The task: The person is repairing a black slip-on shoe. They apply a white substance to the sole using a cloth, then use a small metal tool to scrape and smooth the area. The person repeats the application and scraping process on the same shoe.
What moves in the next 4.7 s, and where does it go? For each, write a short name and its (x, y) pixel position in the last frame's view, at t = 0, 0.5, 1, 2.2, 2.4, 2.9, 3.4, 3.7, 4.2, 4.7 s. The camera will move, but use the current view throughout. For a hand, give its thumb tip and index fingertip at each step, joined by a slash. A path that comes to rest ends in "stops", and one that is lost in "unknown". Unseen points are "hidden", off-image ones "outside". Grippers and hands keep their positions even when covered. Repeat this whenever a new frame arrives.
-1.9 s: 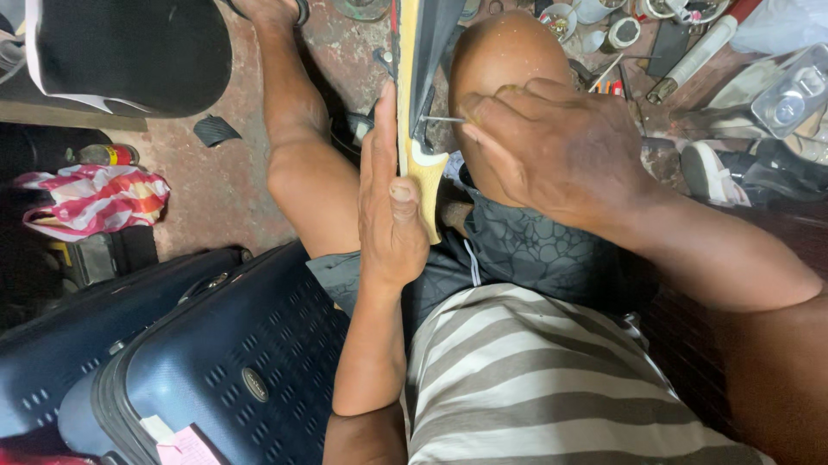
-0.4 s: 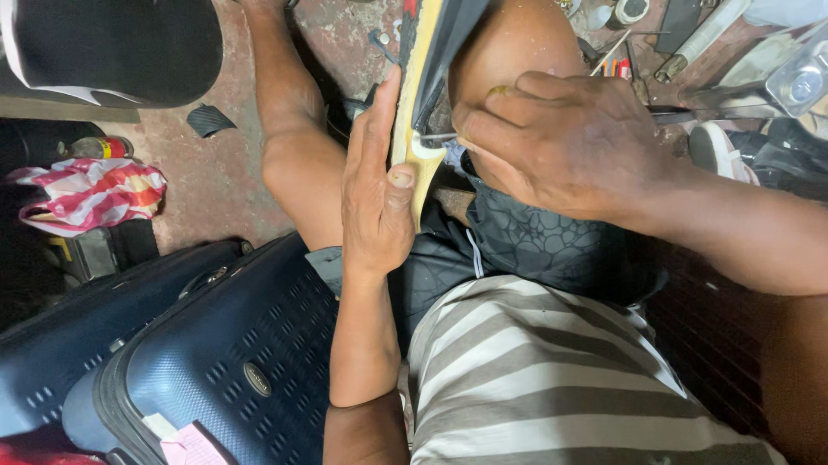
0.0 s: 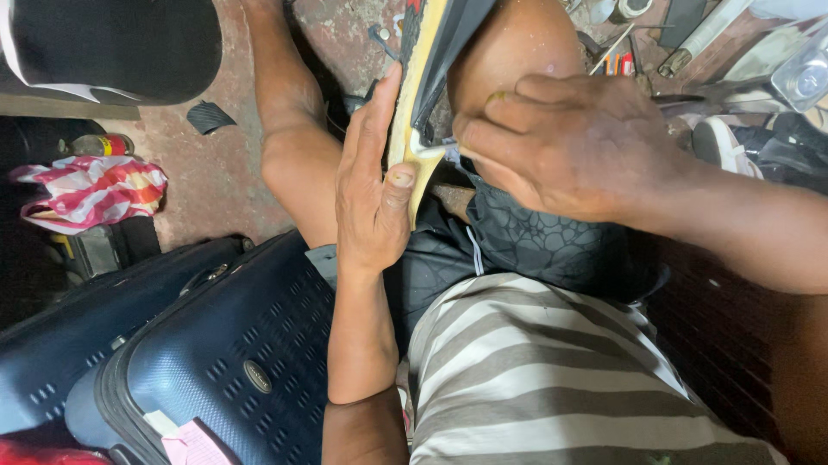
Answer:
black shoe sole with yellow trim: (431, 71) (440, 66) (445, 66) (419, 67) (414, 68) (418, 71) (420, 69) (425, 71) (437, 81) (437, 89)
small metal scraping tool: (449, 142) (453, 126) (458, 125) (445, 136) (446, 146) (448, 130) (452, 127) (450, 131) (463, 145) (451, 142)
left hand: (403, 168)/(384, 81) (404, 174)/(394, 80) (416, 168)/(396, 80) (418, 170)/(375, 76) (420, 168)/(374, 79) (418, 178)/(375, 79) (419, 174)/(381, 78) (421, 175)/(385, 80) (408, 171)/(397, 83) (396, 174)/(398, 80)
right hand: (478, 159)/(470, 130) (486, 141)/(485, 114) (491, 147)/(486, 116) (472, 157)/(474, 135) (473, 156)/(473, 133) (470, 146)/(475, 123) (473, 149)/(477, 128) (483, 152)/(481, 126) (479, 146)/(461, 120) (480, 148)/(472, 117)

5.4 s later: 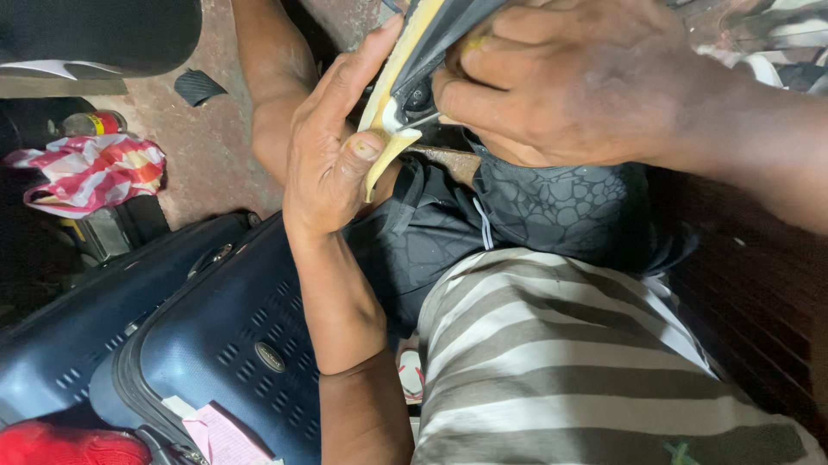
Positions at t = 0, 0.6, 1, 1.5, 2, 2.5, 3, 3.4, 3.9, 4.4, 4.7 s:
black shoe sole with yellow trim: (414, 54) (411, 53) (410, 54) (394, 49) (361, 47) outside outside outside outside outside outside
small metal scraping tool: (428, 118) (438, 117) (427, 114) (442, 122) (495, 8) (463, 10) outside outside outside outside outside
left hand: (375, 145)/(385, 36) (371, 142)/(383, 29) (373, 137)/(383, 26) (327, 118)/(357, 17) (284, 72)/(358, 28) (290, 12)/outside outside outside outside outside outside
right hand: (475, 110)/(468, 89) (469, 117)/(471, 93) (478, 114)/(481, 89) (481, 121)/(480, 98) (548, 32)/(553, 16) (490, 19)/(517, 6) outside outside outside outside outside

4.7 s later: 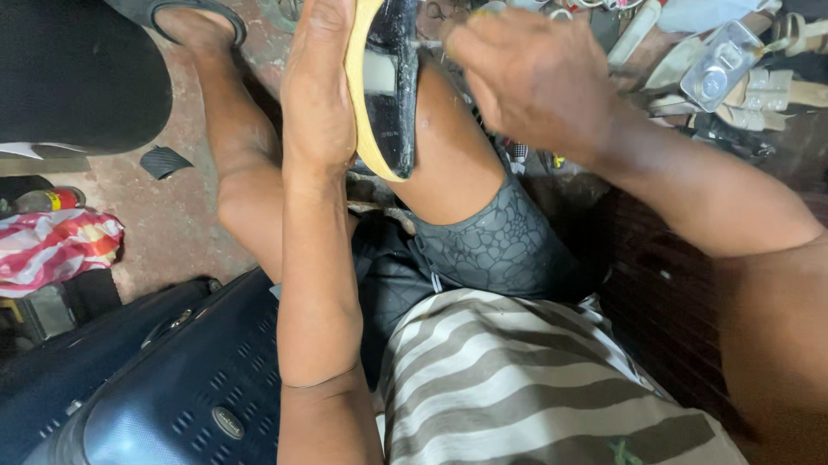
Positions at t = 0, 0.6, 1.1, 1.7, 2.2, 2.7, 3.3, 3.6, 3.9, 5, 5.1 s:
small metal scraping tool: (435, 45) (427, 47) (433, 109) (438, 88) (436, 62) (433, 73) (442, 58) (442, 60) (442, 71) (437, 90) (440, 131)
left hand: outside outside/(382, 10) outside/(375, 8) (319, 5)/(372, 19) (314, 17)/(369, 26) (337, 17)/(380, 27) (342, 19)/(385, 24) (339, 13)/(383, 19) (343, 22)/(384, 29) (327, 30)/(358, 22) (327, 35)/(352, 19)
right hand: (473, 79)/(467, 74) (470, 89)/(472, 80) (465, 106)/(471, 103) (473, 92)/(478, 85) (474, 85)/(477, 80) (475, 99)/(481, 93) (477, 92)/(485, 85) (466, 96)/(475, 87) (472, 99)/(484, 95) (479, 129)/(475, 114) (482, 143)/(476, 124)

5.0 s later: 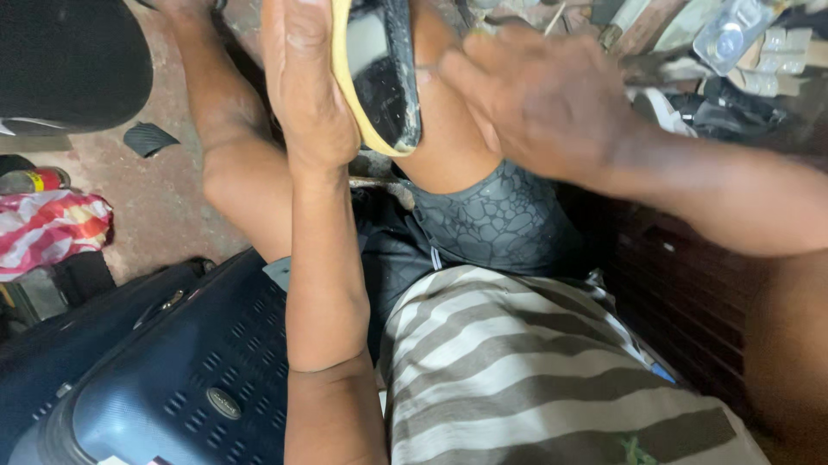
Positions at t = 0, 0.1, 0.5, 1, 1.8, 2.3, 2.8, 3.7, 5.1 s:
black shoe sole with yellow trim: (375, 39) (380, 37) (378, 40) (378, 39) (378, 32) (353, 31) (339, 36) (355, 34) (368, 30)
small metal scraping tool: (430, 68) (434, 113) (440, 58) (432, 33) (445, 79) (440, 87) (429, 68) (410, 44) (419, 46)
left hand: (306, 4)/outside (306, 9)/outside (322, 8)/outside (322, 2)/outside (351, 53)/outside (347, 101)/(335, 45) (356, 106)/(351, 4) (336, 60)/(377, 21) (345, 45)/(385, 18)
right hand: (475, 111)/(471, 94) (479, 125)/(472, 105) (479, 70)/(481, 58) (468, 67)/(478, 61) (473, 102)/(485, 92) (479, 95)/(480, 83) (465, 86)/(452, 63) (454, 77)/(429, 47) (453, 80)/(428, 51)

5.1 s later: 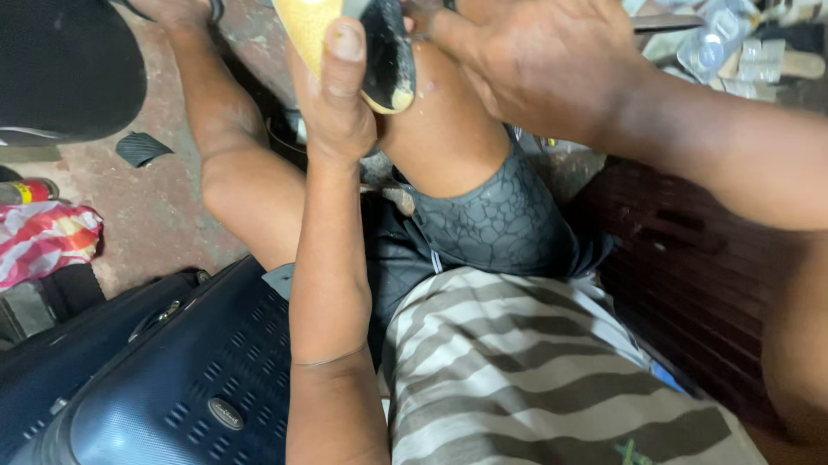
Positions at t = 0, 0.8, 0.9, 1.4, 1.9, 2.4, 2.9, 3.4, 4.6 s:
black shoe sole with yellow trim: (369, 21) (360, 16) (339, 20) (245, 90) (285, 178) (322, 162) (340, 149) (324, 116) (259, 122)
small metal scraping tool: (420, 36) (433, 77) (425, 46) (448, 103) (440, 82) (457, 78) (457, 86) (459, 96) (455, 78)
left hand: (348, 34)/(384, 10) (327, 40)/(374, 0) (350, 65)/(372, 1) (447, 155)/(384, 54) (455, 157)/(335, 30) (437, 176)/(332, 63) (429, 178)/(345, 80) (439, 157)/(381, 68) (448, 143)/(426, 91)
right hand: (453, 70)/(428, 42) (457, 76)/(456, 65) (467, 72)/(463, 56) (483, 107)/(478, 92) (481, 106)/(475, 88) (498, 104)/(488, 83) (504, 104)/(485, 80) (488, 109)/(480, 84) (495, 100)/(471, 71)

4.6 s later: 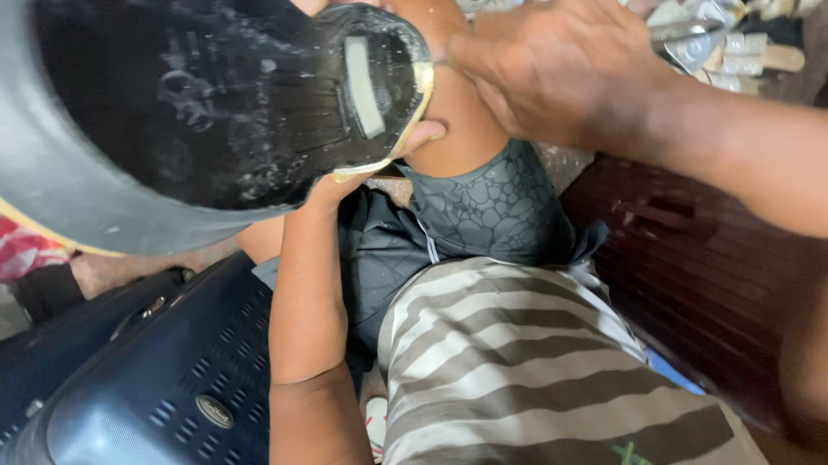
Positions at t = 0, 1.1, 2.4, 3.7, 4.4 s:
black shoe sole with yellow trim: (246, 110) (343, 21) (264, 54) (347, 151) (336, 191)
small metal scraping tool: (441, 62) (420, 21) (444, 44) (479, 1) (470, 16)
left hand: (437, 130)/(414, 79) (424, 116)/(370, 32) (442, 135)/(416, 74) (495, 154)/(494, 134) (339, 159)/(374, 125)
right hand: (481, 83)/(457, 55) (461, 52)/(450, 26) (481, 74)/(473, 52) (483, 34)/(476, 36) (459, 54)/(448, 44)

